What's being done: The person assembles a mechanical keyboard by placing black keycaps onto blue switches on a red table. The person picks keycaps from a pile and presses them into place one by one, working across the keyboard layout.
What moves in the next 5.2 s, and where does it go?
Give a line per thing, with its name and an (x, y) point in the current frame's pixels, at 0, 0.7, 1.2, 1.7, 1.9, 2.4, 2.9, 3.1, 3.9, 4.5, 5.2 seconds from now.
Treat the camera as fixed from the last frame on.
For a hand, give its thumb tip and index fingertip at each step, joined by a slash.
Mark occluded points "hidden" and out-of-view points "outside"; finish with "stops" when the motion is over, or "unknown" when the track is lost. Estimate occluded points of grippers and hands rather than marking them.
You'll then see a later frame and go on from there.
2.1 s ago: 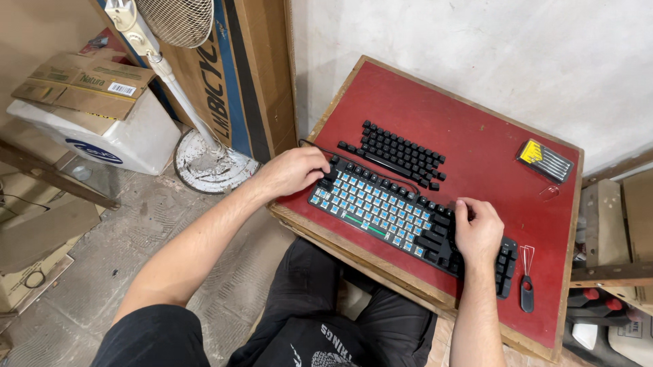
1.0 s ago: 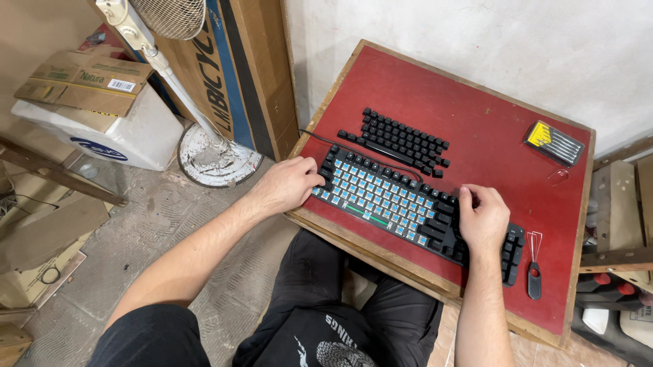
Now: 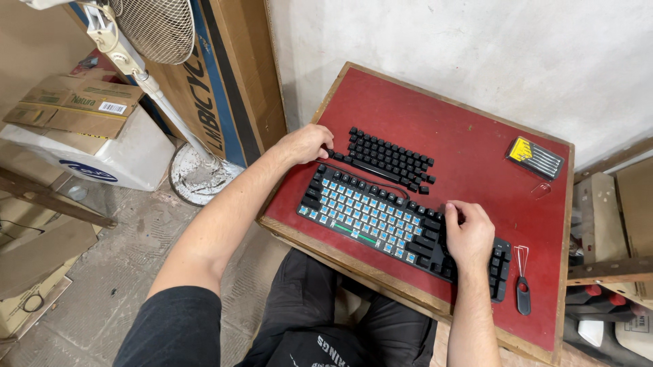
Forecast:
small black keycap: (330, 152) (310, 186) (303, 211) stops
small black keycap: (339, 156) (339, 156) (339, 156) (339, 156) (339, 156) (339, 156) (339, 156) (340, 155) (313, 203) (312, 215) (310, 217)
left hand: (327, 156)/(332, 148) (308, 192)/(312, 182) (300, 213)/(299, 211) (301, 213)/(295, 211) (303, 217)/(297, 213) (320, 208)/(313, 195) (338, 151)/(335, 150) (338, 160)/(339, 153) (311, 207)/(312, 201) (311, 218)/(312, 212) (309, 217)/(308, 214)

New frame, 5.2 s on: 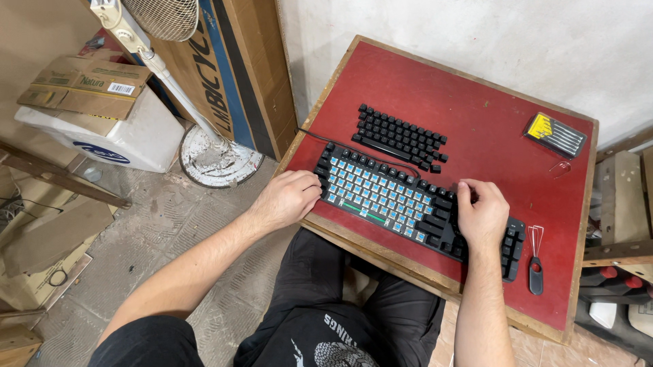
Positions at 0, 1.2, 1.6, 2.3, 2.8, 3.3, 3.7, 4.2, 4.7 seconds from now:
small black keycap: (356, 138) (356, 138) (356, 138) (356, 138) (356, 138) (356, 138) (356, 138) (346, 137) (337, 184)
left hand: (319, 195)/(318, 192) (318, 194)/(316, 192) (319, 197)/(318, 195) (329, 194)/(325, 190) (335, 113)/(332, 120) (341, 126)/(334, 133) (339, 123)/(334, 131) (335, 118)/(333, 126) (339, 123)/(334, 130)

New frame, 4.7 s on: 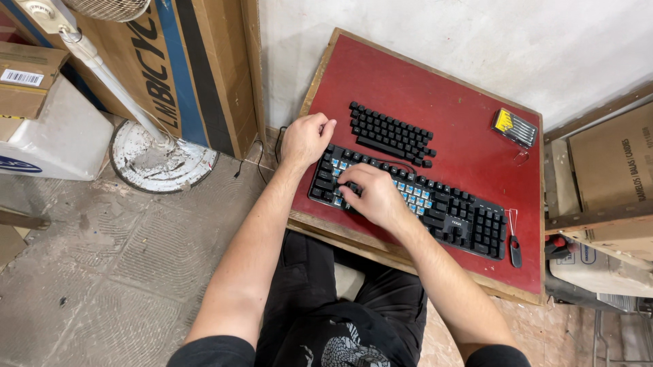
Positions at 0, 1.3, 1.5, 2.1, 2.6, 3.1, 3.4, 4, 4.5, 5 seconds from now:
small black keycap: (345, 188) (340, 201) stops
black spacebar keycap: (385, 147) (385, 147) (385, 147) (383, 152) (384, 148) (377, 195) (373, 212) stops
right hand: (344, 188)/(339, 182) (386, 163)/(380, 157) (395, 152)/(388, 145) (389, 153)/(384, 148) (389, 154)/(387, 150) (387, 201)/(384, 199) (382, 217)/(379, 215) (378, 221)/(379, 218) (385, 219)/(378, 216) (389, 215)/(379, 212)

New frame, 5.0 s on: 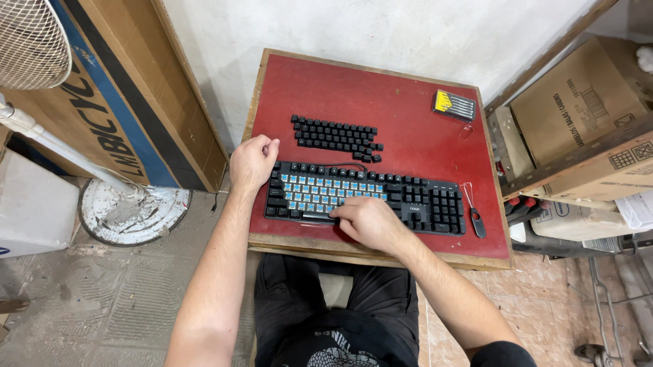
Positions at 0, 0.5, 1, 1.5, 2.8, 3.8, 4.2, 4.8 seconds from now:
small black keycap: (357, 155) (357, 155) (353, 158) (351, 158) (366, 219) stops
right hand: (344, 216)/(336, 216) (376, 157)/(374, 152) (360, 159)/(356, 156) (357, 163)/(354, 160) (371, 226)/(371, 224) (373, 224)/(371, 225) (378, 188)/(374, 186) (372, 161)/(367, 158)

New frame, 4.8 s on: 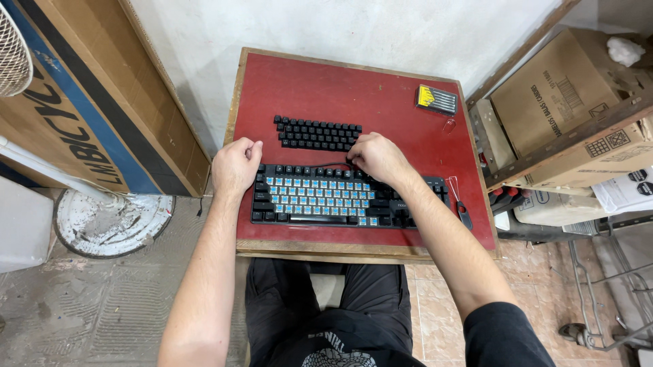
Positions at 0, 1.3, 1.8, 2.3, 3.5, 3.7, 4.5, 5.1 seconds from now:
small black keycap: (351, 159) (348, 159) (363, 197) (365, 220) stops
small black keycap: (362, 156) (362, 156) (362, 156) (362, 156) (362, 156) (362, 156) (370, 196) (374, 220)
right hand: (357, 158)/(352, 155) (355, 165)/(347, 161) (364, 201)/(363, 196) (369, 226)/(369, 223) (376, 157)/(370, 148) (368, 159)/(364, 149) (374, 199)/(368, 190) (371, 223)/(371, 220)

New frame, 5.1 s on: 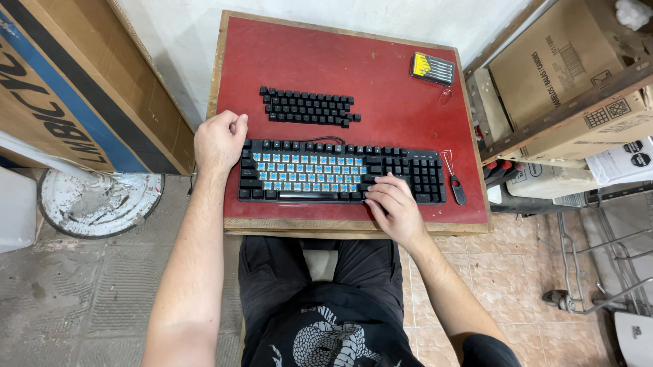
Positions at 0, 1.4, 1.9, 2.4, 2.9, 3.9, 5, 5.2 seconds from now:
small black keycap: (272, 116) (272, 116) (272, 116) (268, 117) (256, 142) (263, 162) (270, 184) (269, 183)
left hand: (245, 117)/(238, 129) (242, 116)/(237, 126) (261, 116)/(268, 119) (268, 122)/(264, 124) (257, 144)/(255, 143) (258, 164)/(260, 158) (266, 186)/(269, 182) (266, 183)/(268, 181)

